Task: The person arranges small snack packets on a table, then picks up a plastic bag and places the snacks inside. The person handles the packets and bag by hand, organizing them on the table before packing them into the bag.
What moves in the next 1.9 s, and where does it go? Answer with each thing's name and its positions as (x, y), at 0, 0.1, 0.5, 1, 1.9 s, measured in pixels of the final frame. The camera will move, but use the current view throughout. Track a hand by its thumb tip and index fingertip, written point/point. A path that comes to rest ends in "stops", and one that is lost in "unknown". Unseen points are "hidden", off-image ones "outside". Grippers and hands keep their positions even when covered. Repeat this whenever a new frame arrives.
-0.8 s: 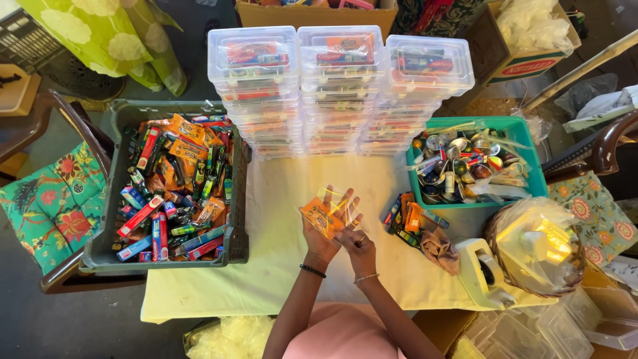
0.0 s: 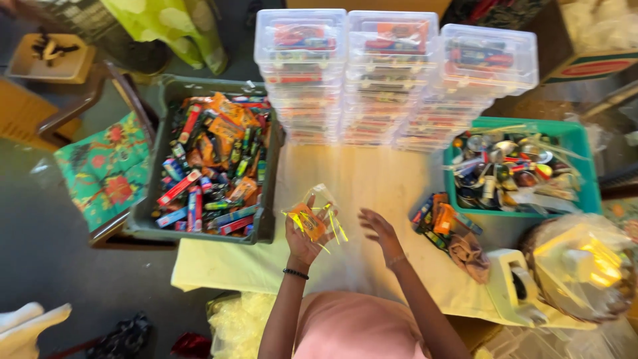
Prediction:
orange snack packet: (307, 221) (308, 227) (327, 230) (344, 214) (352, 211)
small clear plastic bag: (322, 213) (320, 218) (340, 231) (364, 221) hidden
left hand: (288, 212)/(314, 196) (288, 216)/(317, 201) (296, 220)/(329, 216) (346, 227)/(350, 210) (357, 247)/(345, 239)
right hand: (371, 218)/(363, 213) (351, 210)/(346, 205) (350, 220)/(351, 220) (378, 206)/(378, 207) (432, 253)/(437, 242)

